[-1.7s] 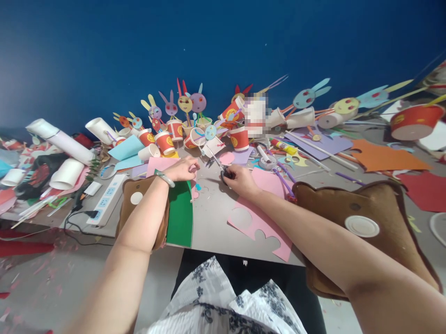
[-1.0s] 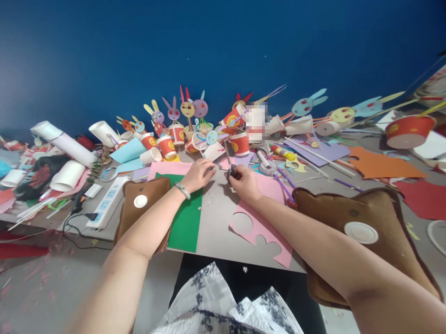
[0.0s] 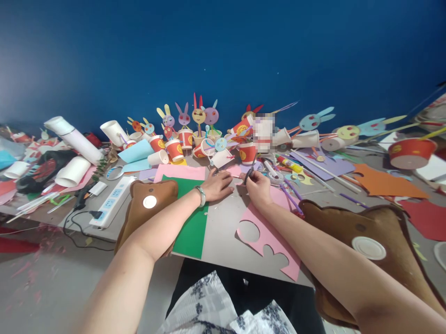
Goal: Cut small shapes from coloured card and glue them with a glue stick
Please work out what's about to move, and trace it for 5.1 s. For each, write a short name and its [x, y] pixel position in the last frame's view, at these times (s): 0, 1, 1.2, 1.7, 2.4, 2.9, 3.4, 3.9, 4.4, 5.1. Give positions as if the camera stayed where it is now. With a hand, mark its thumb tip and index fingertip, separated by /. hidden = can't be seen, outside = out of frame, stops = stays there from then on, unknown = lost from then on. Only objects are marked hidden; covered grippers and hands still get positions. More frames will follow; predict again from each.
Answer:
black-handled scissors: [252, 169] [246, 172] [245, 171] [247, 175] [245, 175] [244, 174] [241, 175] [244, 175] [242, 175] [234, 178]
small round pink card cutout: [236, 182] [232, 182] [233, 181] [236, 178] [231, 178] [229, 179] [227, 180] [228, 177] [227, 185] [226, 188]
left hand: [233, 188]/[235, 183] [225, 182]/[225, 179] [225, 181]/[223, 180] [228, 177]/[226, 173] [227, 174]/[224, 178] [230, 175]/[224, 180] [225, 180]/[224, 179] [224, 176]/[223, 175] [231, 180]/[225, 183] [229, 185]/[222, 188]
right hand: [241, 174]/[244, 180] [239, 177]/[244, 183] [238, 177]/[243, 183] [237, 178]/[238, 181] [235, 179]/[239, 183] [234, 180]/[238, 184] [235, 183]/[236, 183] [235, 181]/[234, 178] [235, 182]/[238, 186] [235, 184]/[241, 189]

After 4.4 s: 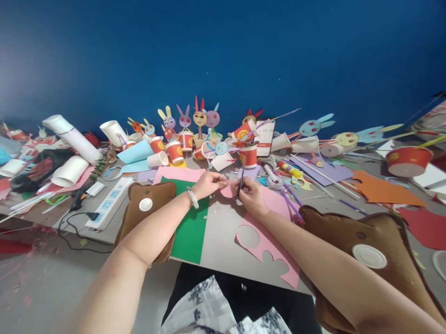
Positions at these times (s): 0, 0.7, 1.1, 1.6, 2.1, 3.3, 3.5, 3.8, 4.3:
black-handled scissors: [242, 179] [234, 181] [233, 182] [233, 182] [233, 183] [235, 181] [245, 170] [255, 174] [259, 177]
small round pink card cutout: [228, 189] [227, 192] [229, 191] [229, 191] [229, 192] [221, 198] [218, 199] [212, 204] [212, 204]
left hand: [231, 184]/[225, 186] [229, 189]/[222, 191] [217, 184]/[216, 184] [210, 181]/[216, 181] [210, 179]/[214, 179] [217, 193]/[220, 189] [219, 194]/[224, 194] [218, 195]/[222, 196] [220, 198]/[219, 198]
right hand: [235, 185]/[238, 190] [235, 188]/[241, 193] [235, 189]/[241, 192] [235, 189]/[240, 192] [234, 189]/[240, 193] [231, 186]/[236, 192] [241, 177]/[244, 181] [259, 180]/[262, 180] [264, 180]/[261, 174]

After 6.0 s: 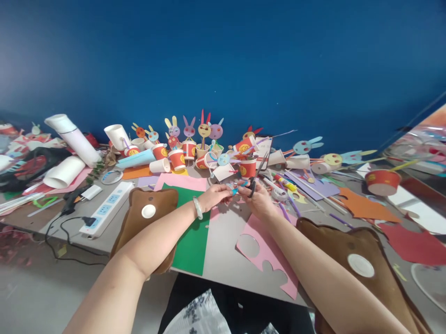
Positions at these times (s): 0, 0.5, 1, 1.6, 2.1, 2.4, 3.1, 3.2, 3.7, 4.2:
black-handled scissors: [255, 180] [255, 182] [248, 186] [250, 183] [251, 183] [252, 185] [249, 184] stops
left hand: [237, 191]/[232, 196] [236, 192]/[225, 195] [236, 197]/[228, 198] [233, 183]/[230, 191] [236, 187]/[232, 193] [237, 189]/[234, 192] [237, 191]/[237, 186] [238, 193]/[239, 186] [235, 186]/[228, 190] [236, 190]/[230, 194]
right hand: [239, 188]/[244, 183] [241, 186]/[243, 185] [235, 191]/[236, 191] [236, 191]/[238, 193] [237, 191]/[237, 194] [238, 190]/[237, 193] [236, 195]/[238, 197] [236, 195]/[239, 198] [238, 190]/[242, 200] [236, 194]/[237, 195]

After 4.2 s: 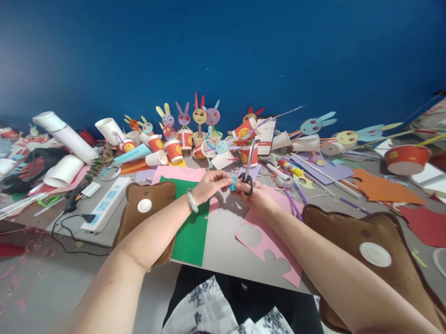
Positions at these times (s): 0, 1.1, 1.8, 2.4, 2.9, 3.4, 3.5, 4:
small blue card piece: [233, 186] [235, 185] [234, 184] [233, 182] [232, 177] [235, 178] [235, 178] [231, 176]

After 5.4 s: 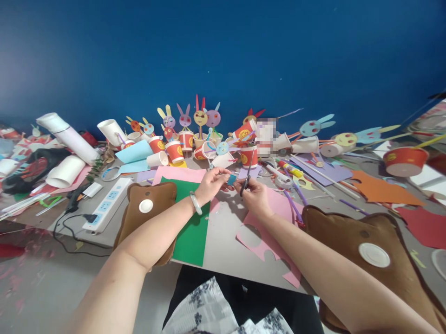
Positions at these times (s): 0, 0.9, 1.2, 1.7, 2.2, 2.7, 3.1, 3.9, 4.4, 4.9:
black-handled scissors: [247, 176] [247, 176] [247, 176] [247, 175] [248, 176] [248, 176] [246, 176] [246, 177] [249, 176] [232, 187]
small blue card piece: [232, 179] [233, 178] [233, 179] [234, 181] [235, 181] [235, 178] [233, 181] [231, 181] [229, 179] [215, 165]
left hand: [233, 174]/[229, 175] [233, 182]/[236, 175] [232, 183]/[238, 177] [231, 182]/[238, 179] [230, 183]/[239, 179] [232, 183]/[234, 180] [233, 185]/[231, 183] [235, 183]/[227, 186] [232, 180]/[226, 184] [216, 163]/[214, 167]
right hand: [235, 182]/[235, 185] [235, 183]/[235, 186] [236, 183]/[236, 186] [235, 183]/[236, 185] [235, 181]/[236, 184] [234, 182]/[236, 185] [233, 184]/[235, 186] [233, 183]/[236, 187] [234, 179]/[236, 186] [234, 191]/[230, 210]

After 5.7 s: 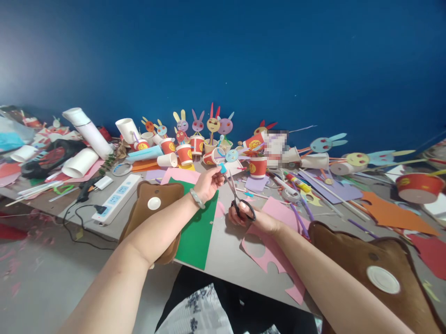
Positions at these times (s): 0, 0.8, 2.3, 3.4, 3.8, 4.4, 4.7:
black-handled scissors: [236, 198] hidden hidden [242, 190] [241, 191] [244, 189] [257, 183]
small blue card piece: [223, 169] [227, 170] [230, 172] [231, 173] [231, 173] [231, 173] [235, 183]
left hand: [222, 166]/[222, 169] [232, 172]/[223, 175] [234, 173]/[228, 177] [234, 173]/[230, 178] [233, 172]/[230, 177] [233, 173]/[229, 177] [239, 183]/[234, 186]

